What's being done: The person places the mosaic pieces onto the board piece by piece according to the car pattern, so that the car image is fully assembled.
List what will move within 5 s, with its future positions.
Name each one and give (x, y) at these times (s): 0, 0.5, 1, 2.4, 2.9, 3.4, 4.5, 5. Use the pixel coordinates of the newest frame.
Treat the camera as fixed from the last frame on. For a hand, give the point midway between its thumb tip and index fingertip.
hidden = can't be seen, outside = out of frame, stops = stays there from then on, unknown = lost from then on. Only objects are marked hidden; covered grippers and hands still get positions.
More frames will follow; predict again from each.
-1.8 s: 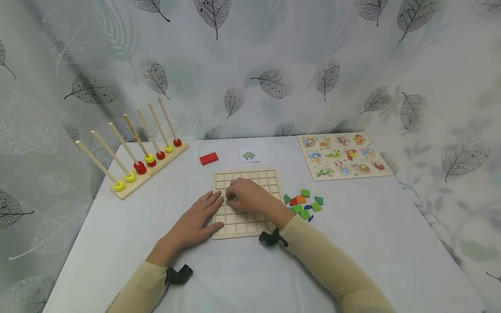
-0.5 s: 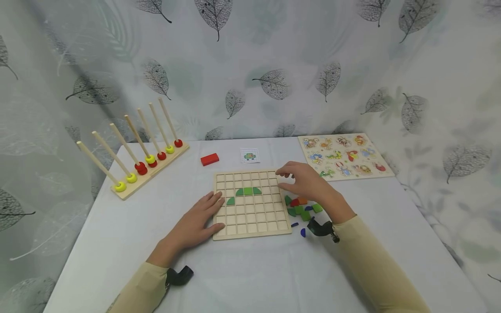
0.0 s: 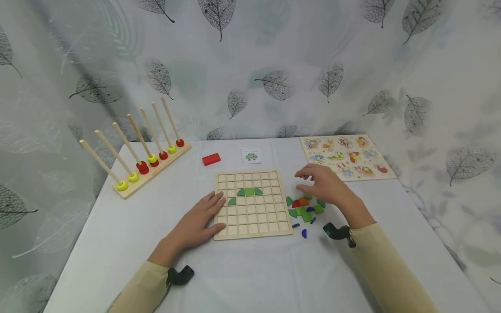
light green square tile: (308, 196) (308, 196) (308, 194) (301, 190) (293, 186) (283, 185) (259, 189) (248, 192)
right hand: (299, 184) (309, 188) (311, 195) (303, 192) (295, 189) (285, 188) (261, 192) (249, 194)

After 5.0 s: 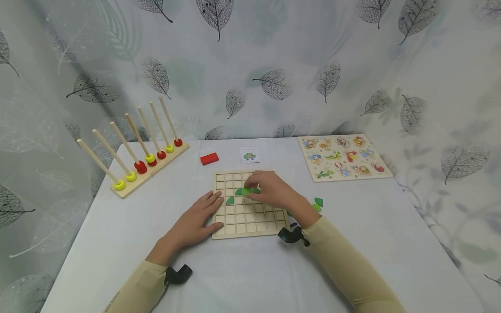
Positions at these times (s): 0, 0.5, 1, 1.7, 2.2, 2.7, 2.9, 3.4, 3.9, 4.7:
light green square tile: (247, 191) (241, 195) (239, 198) stops
right hand: (248, 194) (242, 197) (240, 200) (240, 201) (241, 201) (242, 199) (244, 196) (260, 191) (276, 186) (300, 190)

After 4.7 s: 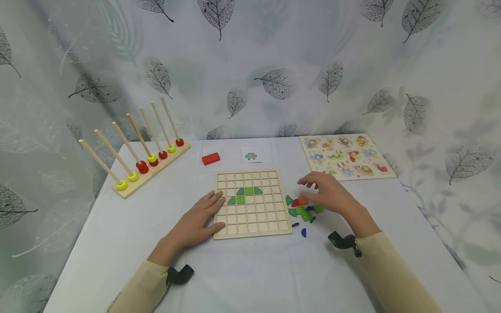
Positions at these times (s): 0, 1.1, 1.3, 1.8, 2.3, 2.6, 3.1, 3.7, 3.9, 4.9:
orange square tile: (303, 200) (302, 200) (302, 199) (302, 199) (297, 192) (292, 190) (283, 189) (273, 188) (269, 188) (254, 194)
right hand: (302, 190) (305, 201) (305, 201) (304, 200) (299, 194) (294, 193) (284, 191) (274, 190) (271, 189) (255, 196)

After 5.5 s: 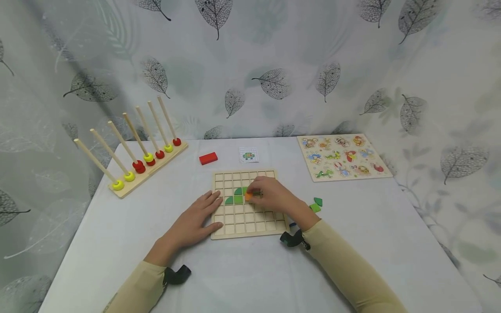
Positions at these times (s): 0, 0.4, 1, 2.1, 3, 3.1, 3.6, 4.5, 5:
right hand: (249, 199) (248, 200) (248, 200) (263, 188) (285, 187) (286, 188) (292, 194) (299, 201) (299, 196)

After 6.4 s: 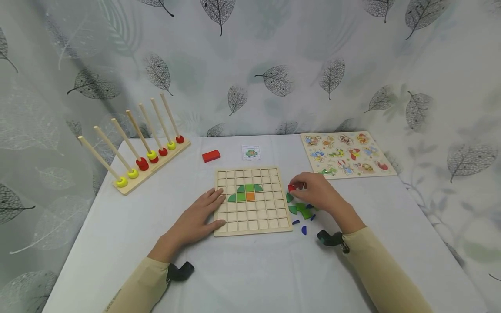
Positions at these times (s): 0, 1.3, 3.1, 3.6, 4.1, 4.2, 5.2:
red quarter-circle tile: (292, 188) (272, 185) (260, 194) stops
right hand: (292, 191) (272, 189) (259, 198) (261, 196) (269, 188) (272, 186) (290, 190)

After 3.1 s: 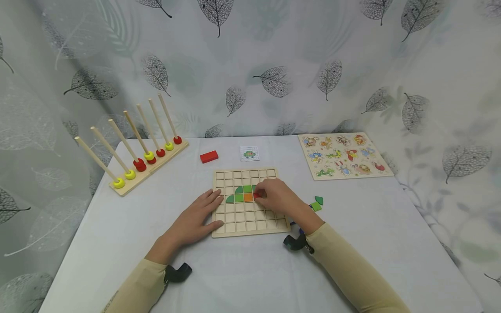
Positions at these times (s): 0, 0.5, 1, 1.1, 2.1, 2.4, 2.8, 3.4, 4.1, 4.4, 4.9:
dark green quarter-circle tile: (287, 198) (287, 198) (287, 198) (287, 198) (287, 198) (287, 198) (287, 199) (293, 194) (294, 192) (293, 189) (287, 185)
right hand: (257, 199) (259, 197) (267, 189) (270, 187) (288, 191) (288, 196) (289, 198) (295, 193) (295, 195) (294, 191) (288, 187)

